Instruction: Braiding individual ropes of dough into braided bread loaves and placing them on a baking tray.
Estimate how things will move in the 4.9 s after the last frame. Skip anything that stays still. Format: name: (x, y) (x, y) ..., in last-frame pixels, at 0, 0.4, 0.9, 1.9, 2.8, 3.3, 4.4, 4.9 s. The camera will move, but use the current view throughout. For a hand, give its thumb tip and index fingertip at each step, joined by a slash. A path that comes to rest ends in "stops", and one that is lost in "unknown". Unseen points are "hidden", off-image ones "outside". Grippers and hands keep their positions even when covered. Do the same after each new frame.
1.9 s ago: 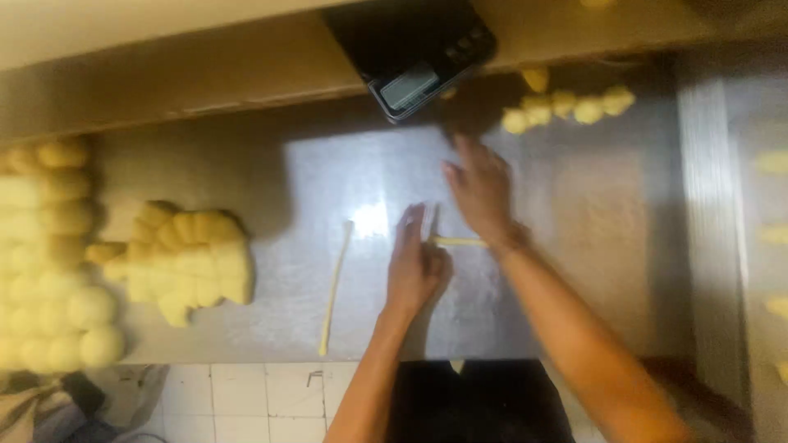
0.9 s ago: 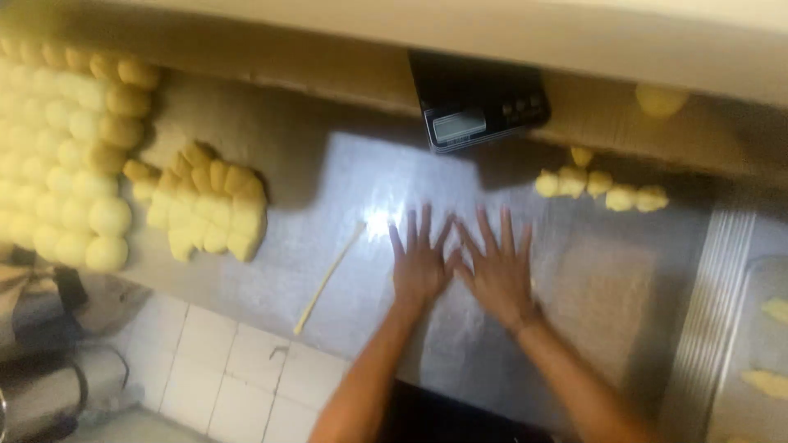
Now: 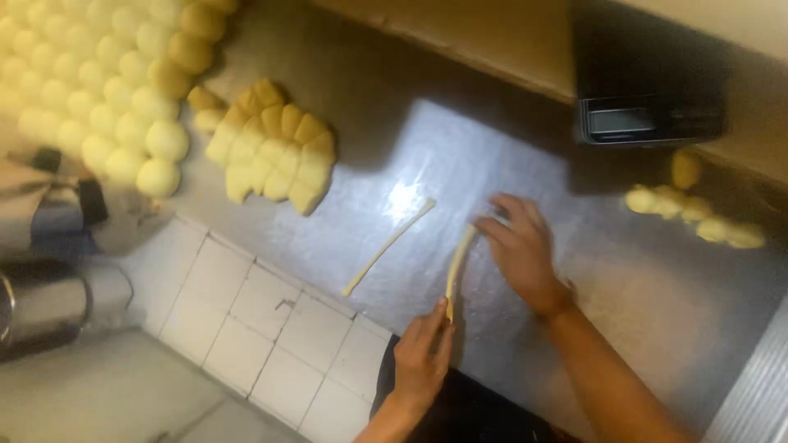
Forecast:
dough rope: (457, 267) (429, 269) (441, 257) stops
dough rope: (640, 199) (640, 199) (538, 192) (567, 270) (549, 278) (512, 282) (414, 259) (414, 259)
dough rope: hidden hidden (639, 201) (639, 201) (639, 201) (639, 201) (609, 227) (564, 281)
left hand: (452, 329)/(443, 298) (435, 352)/(436, 326) (409, 333)/(408, 307) (534, 260)/(560, 220) (569, 253)/(566, 211) (464, 295)/(464, 269) (398, 312)/(397, 290) (448, 300)/(452, 277)
right hand: (487, 230)/(476, 219) (445, 219)/(426, 198) (547, 207)/(553, 200) (571, 243)/(610, 203) (549, 249)/(570, 217) (552, 251)/(553, 244) (608, 238)/(629, 204) (572, 237)/(629, 218)

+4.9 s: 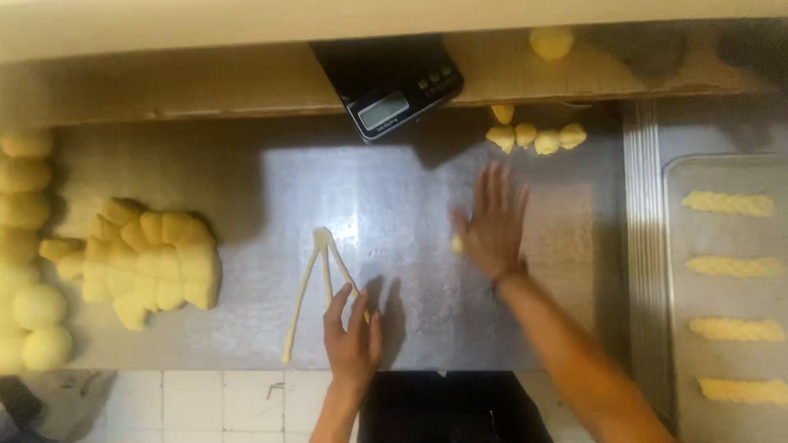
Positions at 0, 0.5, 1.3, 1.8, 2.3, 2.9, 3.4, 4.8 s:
dough rope: (468, 245) (464, 236) (463, 295) (457, 251) (391, 256) stops
dough rope: (501, 138) (501, 138) (501, 138) (501, 138) (501, 138) (504, 295) (488, 301) (498, 255)
left hand: (371, 317)/(361, 296) (438, 248)/(432, 202) (463, 300)/(452, 262) (396, 268)/(401, 242) (382, 333)/(370, 310) (373, 333)/(363, 307) (412, 299)/(405, 277) (472, 254)/(465, 228)
right hand: (452, 206)/(486, 168) (461, 191)/(483, 149) (458, 310)/(464, 265) (514, 245)/(511, 236) (429, 226)/(406, 207) (508, 310)/(509, 278) (443, 324)/(466, 278) (515, 245)/(522, 206)

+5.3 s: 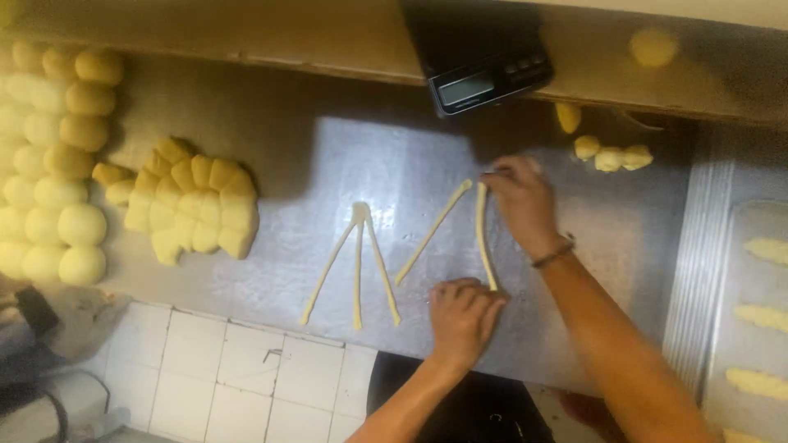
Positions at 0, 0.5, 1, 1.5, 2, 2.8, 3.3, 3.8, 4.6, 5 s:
dough rope: (481, 237) (465, 241) stops
dough rope: (568, 117) (568, 117) (549, 332) (608, 261) (566, 300) (563, 263) (446, 249) stops
dough rope: (586, 148) (586, 148) (586, 148) (586, 148) (586, 148) (586, 148) (586, 148) (558, 168) (562, 313) (560, 313)
left hand: (503, 302)/(499, 295) (480, 344)/(486, 317) (439, 307)/(436, 282) (580, 259)/(609, 227) (562, 312)/(576, 274) (522, 284)/(529, 253) (440, 325)/(443, 303) (435, 332)/(438, 303) (456, 301)/(460, 276) (482, 301)/(486, 278)
right hand: (492, 182)/(483, 178) (516, 143)/(522, 147) (537, 339)/(564, 306) (606, 261)/(637, 219) (547, 308)/(577, 278) (624, 251)/(619, 243) (469, 212)/(457, 190) (558, 168)/(565, 148) (518, 300)/(558, 266) (514, 296)/(549, 260)

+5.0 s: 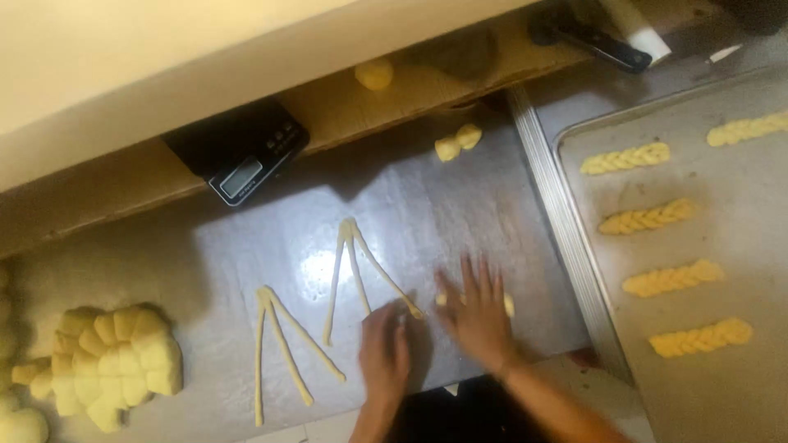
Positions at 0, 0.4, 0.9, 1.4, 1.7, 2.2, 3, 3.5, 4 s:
dough rope: (475, 303) (487, 246) (487, 316) (501, 338) (502, 343) (438, 236) (423, 227) stops
dough piece: (447, 148) (447, 148) (447, 148) (447, 148) (447, 148) (447, 148) (503, 186) (474, 275) (483, 261)
left hand: (399, 328)/(392, 306) (451, 256)/(460, 228) (488, 338)/(478, 299) (500, 370)/(486, 328) (450, 371)/(450, 333) (429, 310)/(424, 283) (389, 354)/(375, 325) (383, 330)/(366, 304) (455, 281)/(458, 244)
right hand: (431, 307)/(443, 260) (512, 251)/(502, 222) (480, 327)/(483, 288) (500, 364)/(503, 319) (551, 352)/(544, 311) (462, 209)/(453, 201) (502, 196)/(505, 172) (451, 235)/(480, 192) (477, 199)/(498, 157)

